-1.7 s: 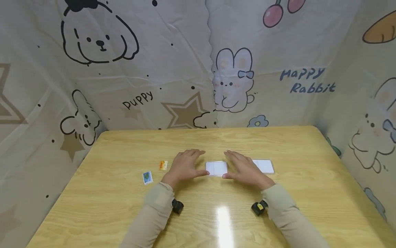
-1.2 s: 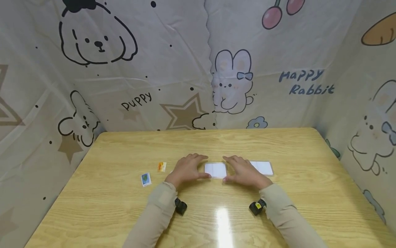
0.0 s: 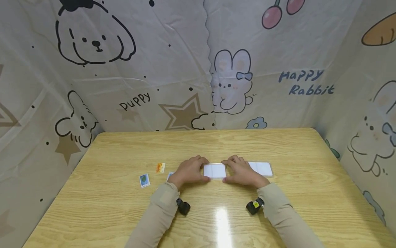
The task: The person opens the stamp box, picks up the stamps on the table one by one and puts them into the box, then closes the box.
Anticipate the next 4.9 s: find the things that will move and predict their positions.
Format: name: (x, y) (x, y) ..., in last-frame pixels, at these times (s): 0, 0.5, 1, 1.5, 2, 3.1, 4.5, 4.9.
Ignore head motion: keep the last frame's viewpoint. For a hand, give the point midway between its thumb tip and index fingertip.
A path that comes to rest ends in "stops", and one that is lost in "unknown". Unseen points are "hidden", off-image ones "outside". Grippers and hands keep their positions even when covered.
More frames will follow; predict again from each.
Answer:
clear plastic box lid: (215, 171) (215, 171) (214, 171) (214, 183) (216, 196) (216, 209) (219, 209) (219, 209)
left hand: (209, 170) (208, 169) (205, 170) (207, 180) (209, 193) (210, 206) (233, 173) (244, 168)
right hand: (221, 169) (221, 169) (221, 169) (221, 169) (221, 169) (221, 169) (241, 162) (255, 164)

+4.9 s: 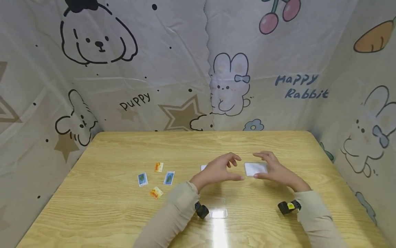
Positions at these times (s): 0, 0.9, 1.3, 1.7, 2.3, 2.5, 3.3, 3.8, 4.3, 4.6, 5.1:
clear plastic box lid: (256, 169) (256, 169) (256, 169) (256, 169) (257, 170) (256, 169) (256, 169) (256, 168) (257, 170) (262, 184) (267, 197)
left hand: (241, 167) (247, 164) (247, 166) (248, 168) (248, 168) (248, 168) (248, 167) (249, 164) (249, 170) (253, 179) (257, 192)
right hand: (251, 164) (261, 167) stops

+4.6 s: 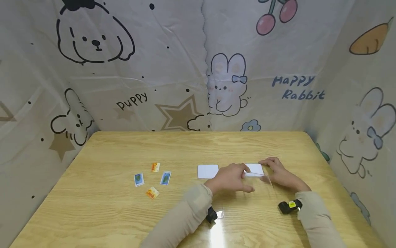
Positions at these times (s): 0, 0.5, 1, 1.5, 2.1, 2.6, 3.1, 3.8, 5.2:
clear plastic box lid: (259, 185) (263, 197) (264, 203) (264, 205) (264, 206) (263, 206) (263, 206) (263, 206) hidden
left hand: (250, 179) (254, 193) (253, 198) (252, 200) (253, 200) (255, 196) (252, 190) (222, 171) (166, 171)
right hand: (257, 168) (257, 168) (257, 169) (257, 169) (257, 169) (257, 169) (257, 167) (245, 158) (214, 167)

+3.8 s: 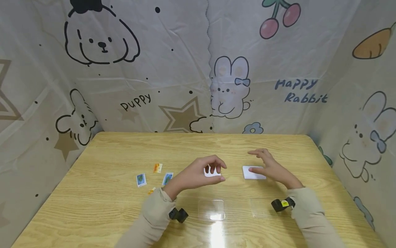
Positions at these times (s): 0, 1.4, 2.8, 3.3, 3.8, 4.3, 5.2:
blue-green stamp: (168, 178) (168, 178) (168, 179) (168, 179) (174, 176) (190, 170) (204, 171)
left hand: (224, 172) (168, 171) (169, 177) (169, 178) (175, 176) (191, 170) (204, 170)
right hand: (247, 160) (216, 168) stops

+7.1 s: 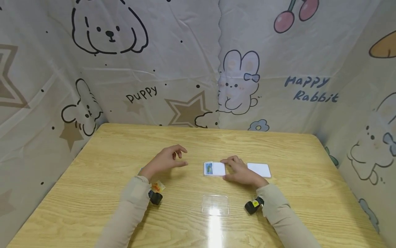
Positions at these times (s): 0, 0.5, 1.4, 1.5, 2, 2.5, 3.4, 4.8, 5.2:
blue-green stamp: (145, 172) (145, 172) (145, 172) (145, 172) (145, 171) (145, 171) (157, 161) (207, 160) (216, 163)
left hand: (187, 157) (163, 159) (146, 168) (146, 168) (146, 171) (147, 171) (160, 161) (207, 160) (216, 163)

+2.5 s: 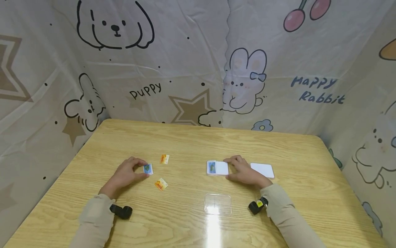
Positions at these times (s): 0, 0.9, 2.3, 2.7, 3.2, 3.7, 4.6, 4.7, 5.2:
blue-green stamp: (148, 169) (161, 159) (211, 159) (219, 163) (222, 165) stops
left hand: (149, 169) (163, 159) (211, 159) (219, 162) (223, 165) (222, 166) (220, 163) (216, 160) (194, 153)

